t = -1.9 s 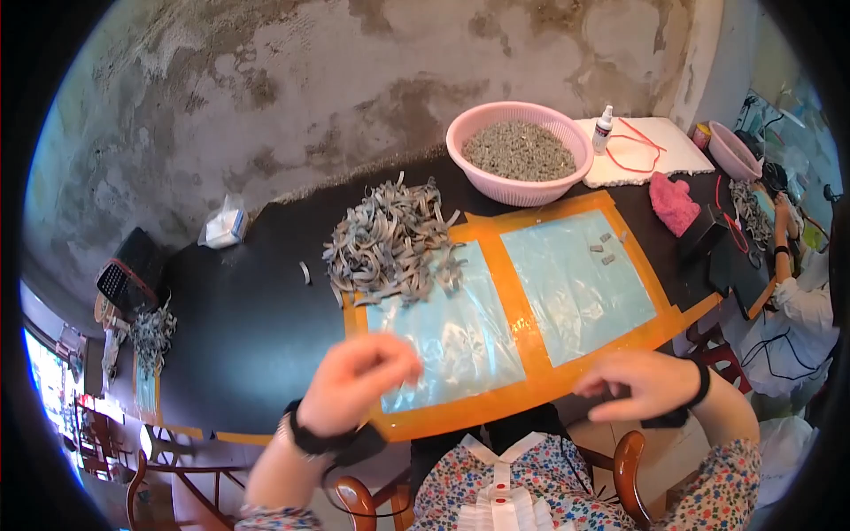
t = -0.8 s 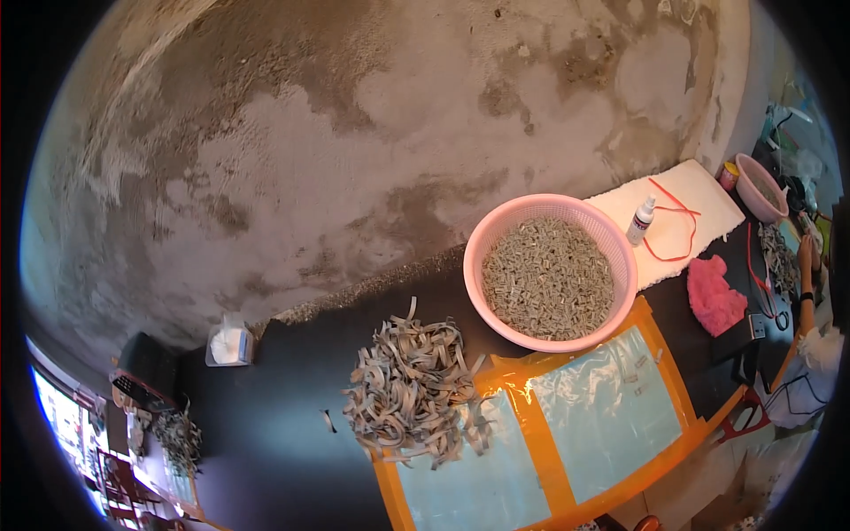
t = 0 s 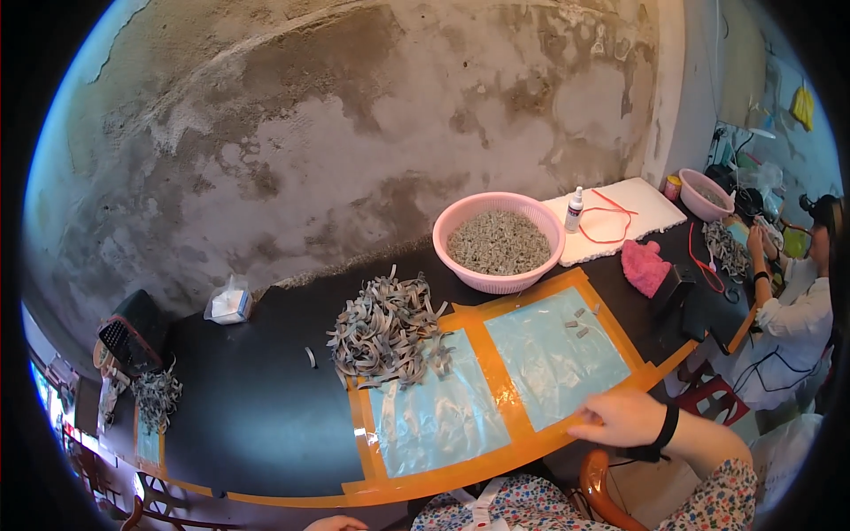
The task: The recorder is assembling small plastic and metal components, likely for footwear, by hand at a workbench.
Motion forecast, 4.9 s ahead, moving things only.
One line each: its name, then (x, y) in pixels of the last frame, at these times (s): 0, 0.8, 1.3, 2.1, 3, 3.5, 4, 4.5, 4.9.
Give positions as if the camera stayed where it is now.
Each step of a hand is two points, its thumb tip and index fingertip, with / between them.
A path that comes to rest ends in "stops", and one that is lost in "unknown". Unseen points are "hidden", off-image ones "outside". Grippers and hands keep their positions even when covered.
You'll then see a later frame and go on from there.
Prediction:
handful of small grey buckles: hidden hidden (503, 243) (471, 351) (469, 341) stops
left hand: (356, 530)/(353, 529) (440, 350)/(450, 353) (432, 349)/(445, 346) (438, 369)/(436, 364) (461, 384)/(465, 380) (457, 379)/(467, 381) (453, 376)/(463, 374) (463, 381)/(472, 374) (461, 381)/(470, 373)
right hand: (576, 432)/(590, 421) (487, 273)/(487, 260) (504, 237)/(501, 238) (483, 361)/(470, 348) (486, 361)/(486, 353) (469, 380)/(467, 368) (451, 347)/(453, 342) (443, 337)/(440, 336) (442, 332)/(436, 330)

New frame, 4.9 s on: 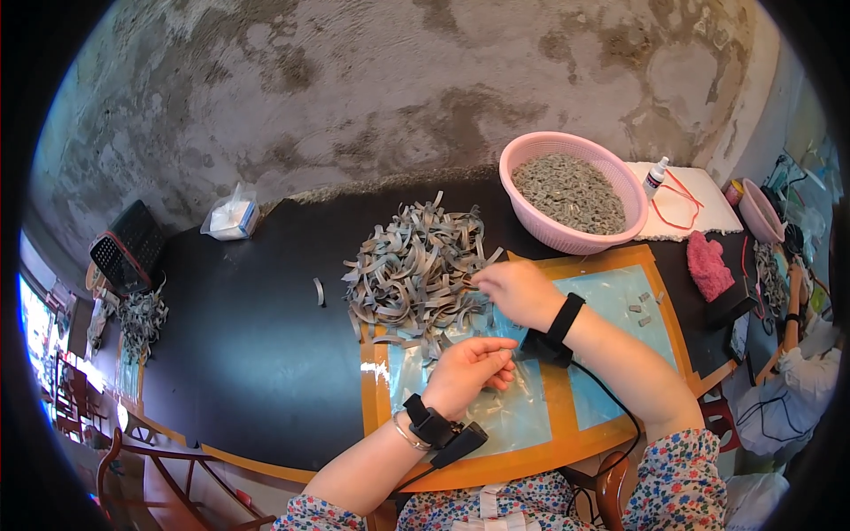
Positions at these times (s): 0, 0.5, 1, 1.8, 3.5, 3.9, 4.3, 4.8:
small grey buckle: hidden hidden hidden (515, 358) (498, 352) (504, 357) (509, 362) (515, 368)
short grey strap: hidden hidden hidden (527, 348) (520, 348) (513, 353) (511, 360) (509, 369)
left hand: (503, 356)/(513, 346) (509, 358)/(507, 350) (518, 369)/(517, 358) (513, 368)/(510, 351) (498, 362)/(488, 349) (505, 369)/(498, 355) (513, 380)/(513, 367) (508, 382)/(508, 363)
right hand: (487, 288)/(480, 283) (501, 303)/(492, 296) (510, 311)/(502, 304) (536, 344)/(526, 343) (534, 347)/(516, 340) (527, 356)/(519, 352) (520, 375)/(516, 372) (533, 360)/(517, 355)

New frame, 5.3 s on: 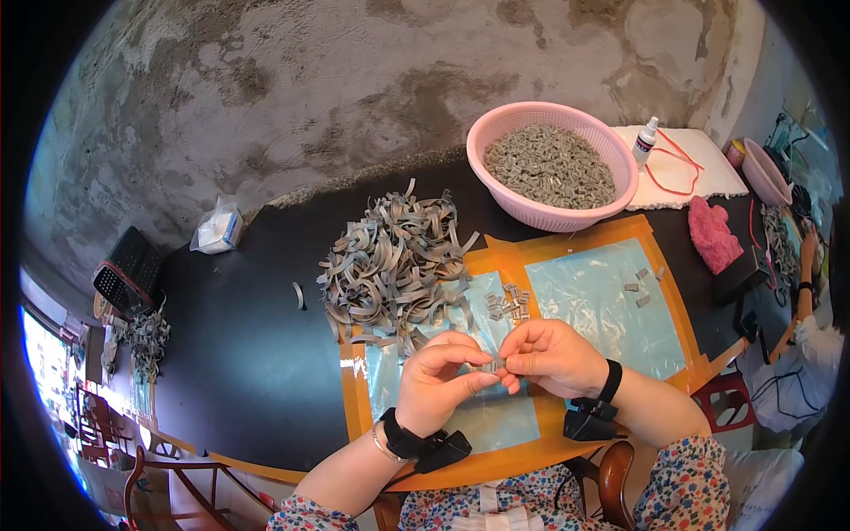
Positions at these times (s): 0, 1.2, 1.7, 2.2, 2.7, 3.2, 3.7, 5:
small grey buckle: (498, 365) (497, 376) (500, 376) (501, 378) (499, 376) (499, 380) (498, 379) (504, 387)
short grey strap: (489, 366) (501, 378) (504, 378) (504, 379) (499, 379) (495, 380) (494, 379) (500, 387)
right hand: (514, 360)/(502, 354) (512, 369)/(501, 369) (514, 370)/(505, 368) (511, 373)/(508, 364) (509, 372)/(502, 365) (513, 373)/(506, 377) (515, 375)/(505, 378) (514, 380)/(504, 382)

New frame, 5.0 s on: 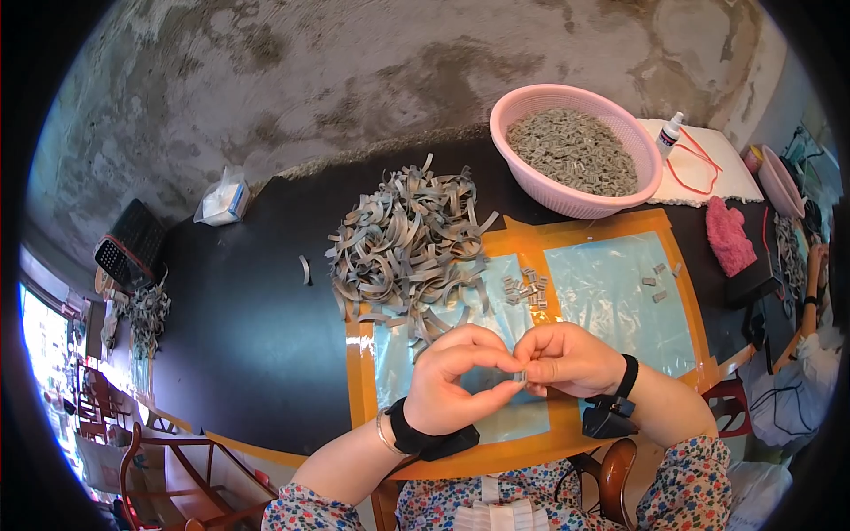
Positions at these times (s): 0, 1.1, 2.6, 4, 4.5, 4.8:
right hand: (531, 369)/(519, 371) (530, 362)/(516, 347) (527, 356)/(517, 361) (551, 360)/(534, 363) (549, 362)/(532, 370) (545, 370)/(533, 374)

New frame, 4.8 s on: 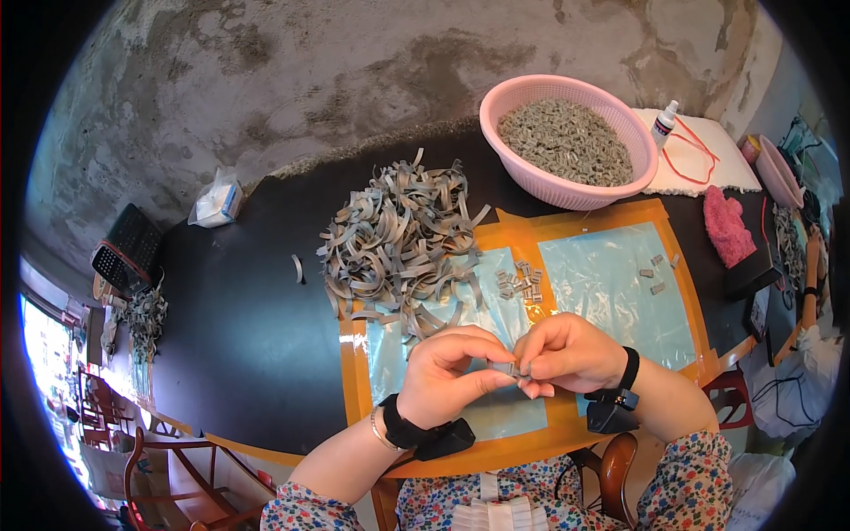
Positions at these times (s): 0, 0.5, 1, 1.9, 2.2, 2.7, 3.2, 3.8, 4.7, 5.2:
small grey buckle: (514, 370) (514, 373) (519, 382) (509, 359) (511, 360) (509, 352) stops
short grey strap: (506, 369) (505, 372) (511, 382) (499, 363) (501, 364) (491, 354) (488, 355) (487, 347) (496, 350) (505, 351)
left hand: (504, 385)/(504, 362) (506, 386)/(507, 366) (507, 394)/(510, 374) (496, 373)/(499, 354) (499, 371)/(503, 354) (493, 369)/(493, 347) (498, 375)/(499, 346) (496, 367)/(501, 341) (494, 365)/(504, 343) (494, 359)/(503, 343)
right hand: (539, 366)/(528, 371) (524, 374)/(518, 371) (524, 381)/(520, 377) (522, 372)/(532, 360) (523, 363)/(522, 361) (525, 349)/(523, 350) (525, 350)/(518, 354) (522, 350)/(518, 340) (524, 358)/(519, 351) (520, 357)/(516, 350)

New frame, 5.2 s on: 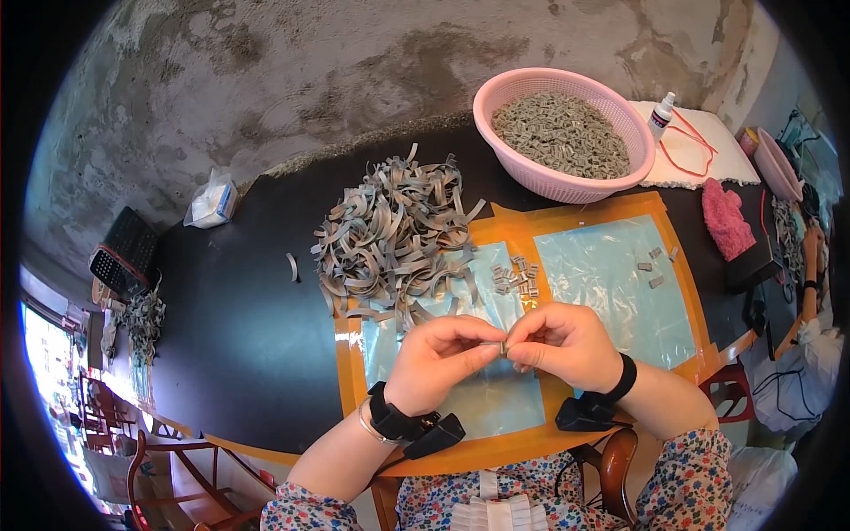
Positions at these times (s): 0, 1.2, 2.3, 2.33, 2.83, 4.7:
small grey buckle: (503, 348) (511, 343) (506, 355) (506, 355) (504, 344) (508, 364)
short grey strap: (501, 348) (493, 344) (490, 356) (490, 355) (496, 344) (493, 366)
left hand: (490, 356)/(499, 339) (493, 356)/(496, 328) (496, 375)/(498, 347) (497, 375)/(498, 347) (487, 363)/(483, 354) (500, 378)/(501, 356)
right hand: (516, 354)/(512, 346) (526, 330)/(519, 335) unknown

